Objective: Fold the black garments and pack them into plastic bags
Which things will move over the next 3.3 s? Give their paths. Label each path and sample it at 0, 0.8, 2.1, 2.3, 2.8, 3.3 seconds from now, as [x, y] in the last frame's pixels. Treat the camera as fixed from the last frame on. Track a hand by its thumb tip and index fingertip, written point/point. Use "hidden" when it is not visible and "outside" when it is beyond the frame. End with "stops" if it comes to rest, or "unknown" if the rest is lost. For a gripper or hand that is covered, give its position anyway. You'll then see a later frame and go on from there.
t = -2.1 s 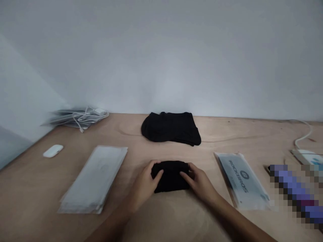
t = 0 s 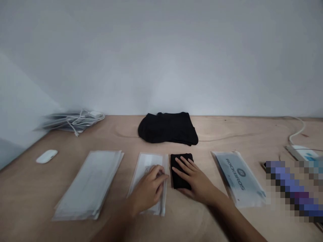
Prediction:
black sock: [182, 171] [172, 177] [157, 179] [155, 179] [150, 179] [148, 179]
left hand: [161, 183]/[172, 181] [161, 180]/[167, 180] [160, 182]/[166, 179] [159, 183]/[163, 168] [161, 201]/[165, 178] [150, 205]/[162, 187]
right hand: [181, 188]/[172, 169] [168, 198]/[160, 181] [162, 192]/[157, 184] [170, 187]/[162, 176] [164, 187]/[158, 179] [166, 212]/[163, 215]

